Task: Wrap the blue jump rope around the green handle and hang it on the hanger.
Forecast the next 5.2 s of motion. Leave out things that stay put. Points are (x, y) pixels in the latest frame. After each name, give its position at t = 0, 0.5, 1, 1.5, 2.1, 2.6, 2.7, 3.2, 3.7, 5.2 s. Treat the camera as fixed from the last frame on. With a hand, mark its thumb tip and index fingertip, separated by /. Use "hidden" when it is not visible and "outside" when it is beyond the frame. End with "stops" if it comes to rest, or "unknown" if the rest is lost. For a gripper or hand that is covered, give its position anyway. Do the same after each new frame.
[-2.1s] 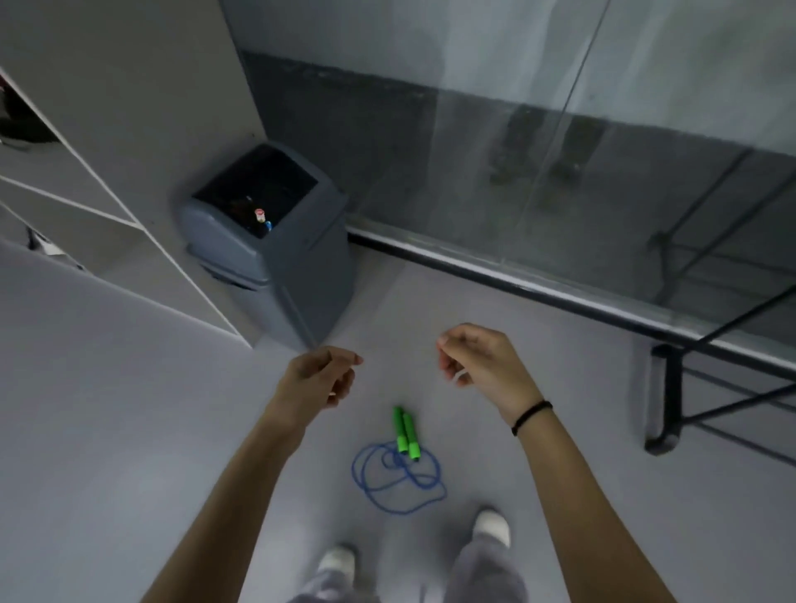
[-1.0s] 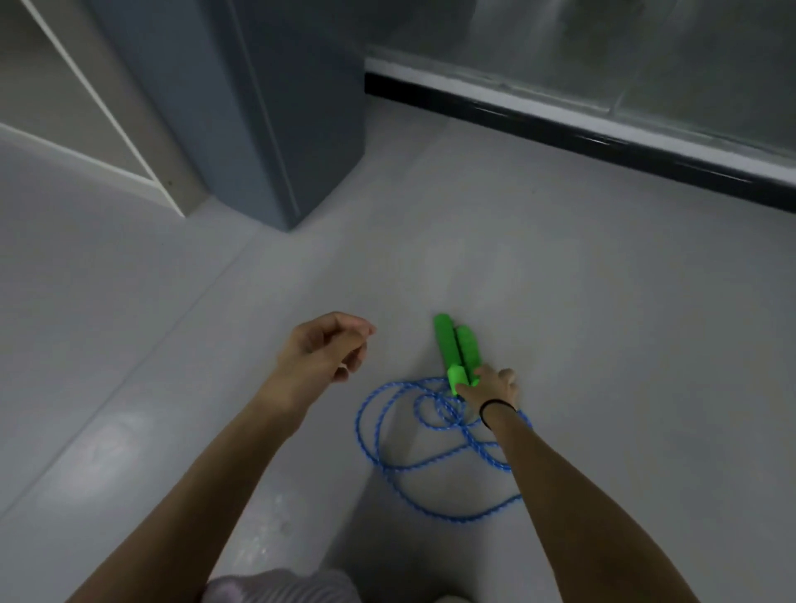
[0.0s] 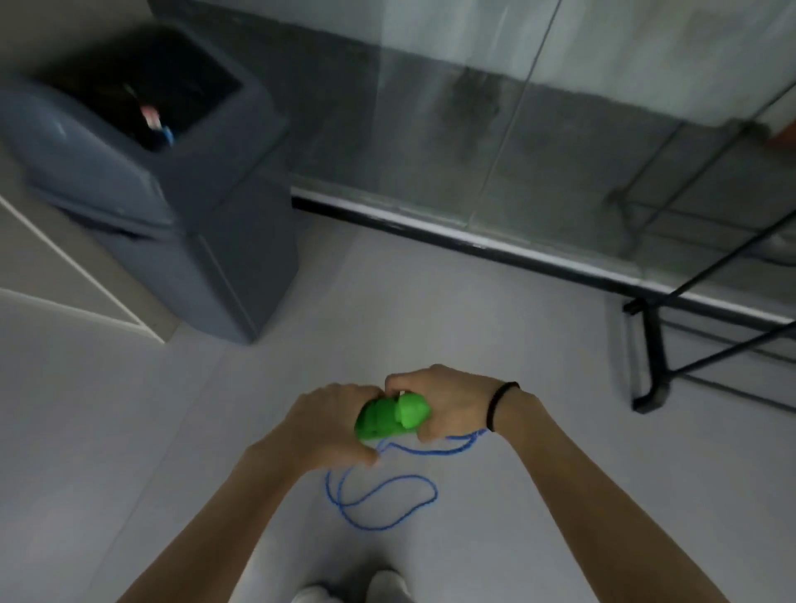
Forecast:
blue jump rope with green handles: (393, 415) outside hidden hidden hidden hidden hidden hidden hidden hidden
left hand: (384, 452)/(390, 408) (789, 102)/(731, 45) unknown
right hand: (416, 430)/(390, 407) outside unknown

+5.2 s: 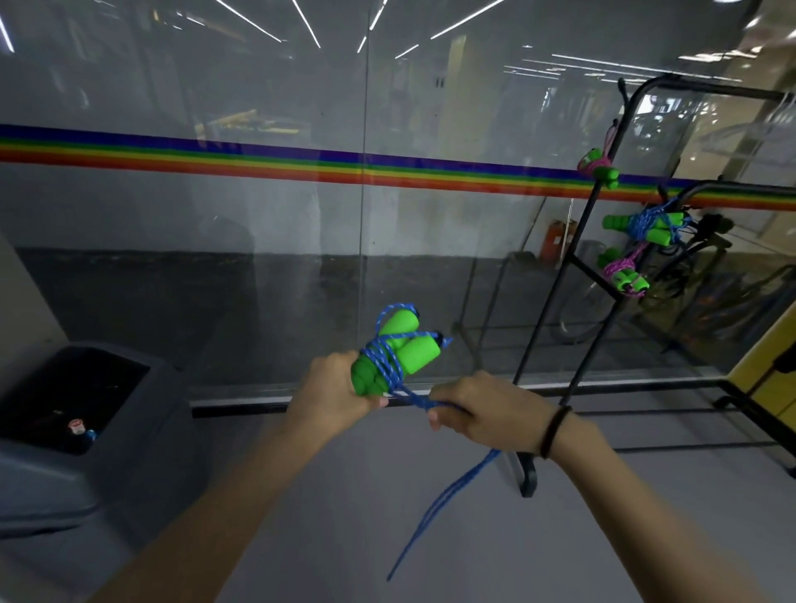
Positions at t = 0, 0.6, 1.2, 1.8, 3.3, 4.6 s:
blue jump rope with green handles: (389, 358) (429, 384) (408, 390) (435, 377) (388, 368) (400, 368)
left hand: (390, 399)/(372, 375) (423, 434)/(425, 393) (398, 428)/(374, 386) (430, 435)/(432, 398) (387, 403)/(363, 382) (417, 401)/(417, 390)
right hand: (426, 406)/(431, 420) (433, 364)/(410, 342) (417, 425)/(422, 422) (440, 390)/(445, 400) (428, 398)/(431, 388) (430, 352)/(440, 385)

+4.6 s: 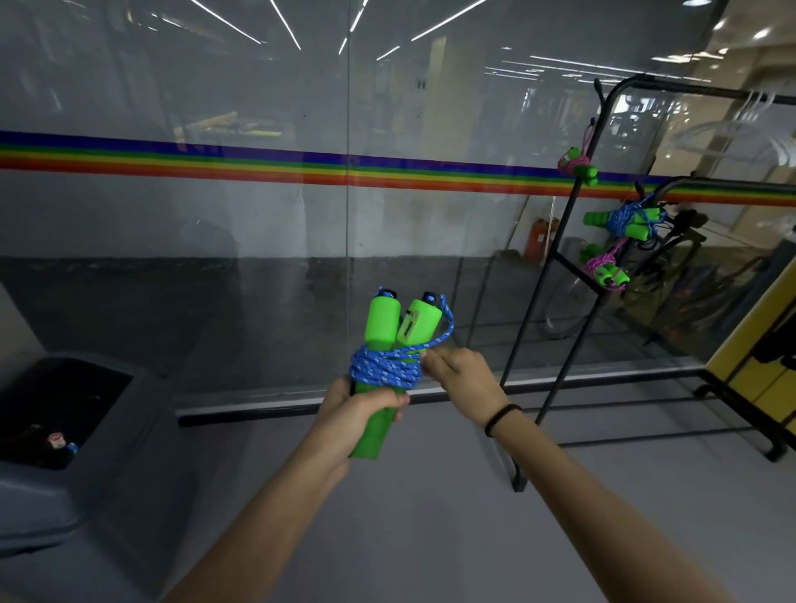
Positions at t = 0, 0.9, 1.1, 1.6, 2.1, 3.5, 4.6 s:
blue jump rope with green handles: (389, 367) (400, 359) (397, 357) (397, 362) (384, 366) (387, 401) (401, 391)
left hand: (407, 398)/(406, 388) (436, 384)/(439, 360) (435, 383)/(442, 358) (429, 385)/(447, 364) (417, 398)/(416, 363) (405, 414)/(418, 408) (418, 397)/(432, 399)
right hand: (419, 350)/(429, 382) (440, 350)/(441, 343) (433, 360)/(430, 336) (438, 358)/(441, 328) (409, 376)/(417, 374) (410, 386)/(411, 375) (425, 379)/(431, 369)

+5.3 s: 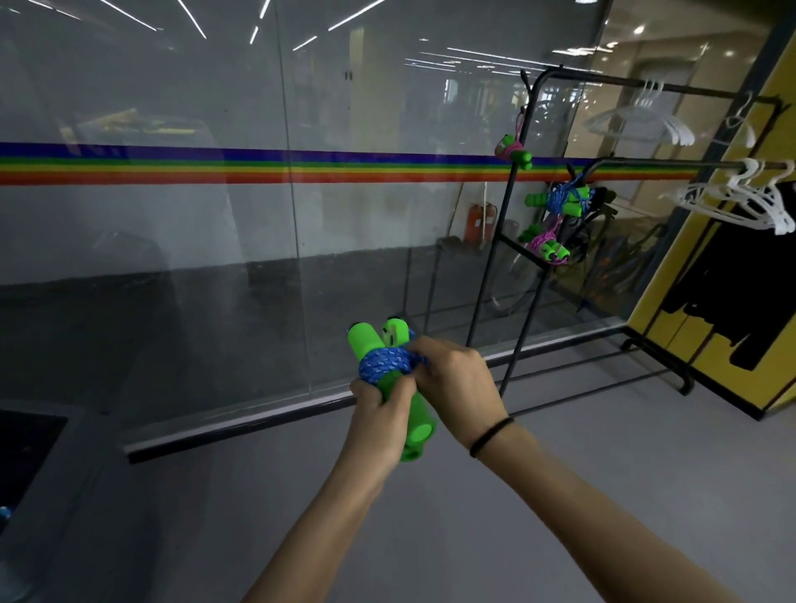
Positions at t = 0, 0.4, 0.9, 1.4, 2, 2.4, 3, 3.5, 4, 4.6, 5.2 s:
blue jump rope with green handles: (389, 373) (378, 383) (391, 363) (449, 319) (474, 292) (479, 317) (443, 329) (415, 260) (426, 267) (422, 203) (477, 141)
left hand: (408, 374)/(393, 379) (397, 385)/(388, 380) (407, 365)/(406, 353) (455, 321)/(465, 317) (496, 302)/(484, 297) (475, 319)/(504, 323) (465, 334)/(454, 313) (435, 294)/(437, 283) (445, 283)/(446, 276) (425, 207)/(424, 215) (476, 119)/(475, 119)
right hand: (414, 360)/(406, 351) (407, 378)/(408, 367) (417, 348)/(411, 338) (470, 311)/(476, 308) (492, 291)/(491, 285) (499, 318)/(498, 308) (462, 334)/(458, 344) (480, 246)/(475, 258) (447, 246)/(454, 266) (432, 175)/(436, 183) (472, 105)/(477, 113)

